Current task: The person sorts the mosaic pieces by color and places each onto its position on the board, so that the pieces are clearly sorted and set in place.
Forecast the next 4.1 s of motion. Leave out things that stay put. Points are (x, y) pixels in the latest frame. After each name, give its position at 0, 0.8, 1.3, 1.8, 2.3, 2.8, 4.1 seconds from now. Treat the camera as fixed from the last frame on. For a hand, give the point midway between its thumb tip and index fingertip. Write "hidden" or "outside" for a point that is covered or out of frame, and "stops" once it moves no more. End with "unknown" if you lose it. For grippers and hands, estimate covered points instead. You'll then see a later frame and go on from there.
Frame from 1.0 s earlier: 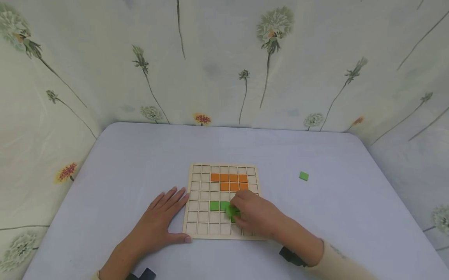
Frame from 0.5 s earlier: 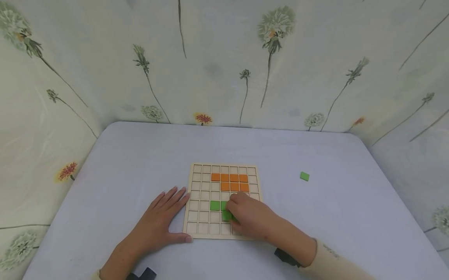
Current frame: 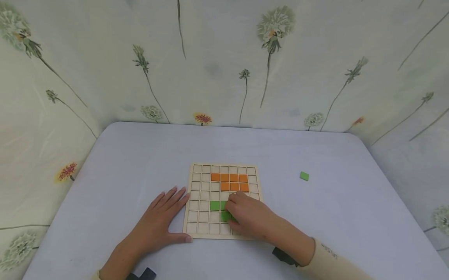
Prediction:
right hand: (238, 215) (256, 198) (283, 183) (302, 176) (312, 175) (314, 176) (305, 179)

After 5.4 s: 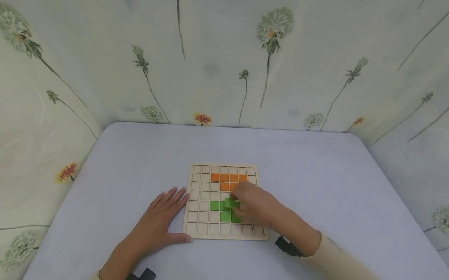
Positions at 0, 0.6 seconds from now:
green square tile: (230, 203) (216, 214)
right hand: (242, 203) (230, 214)

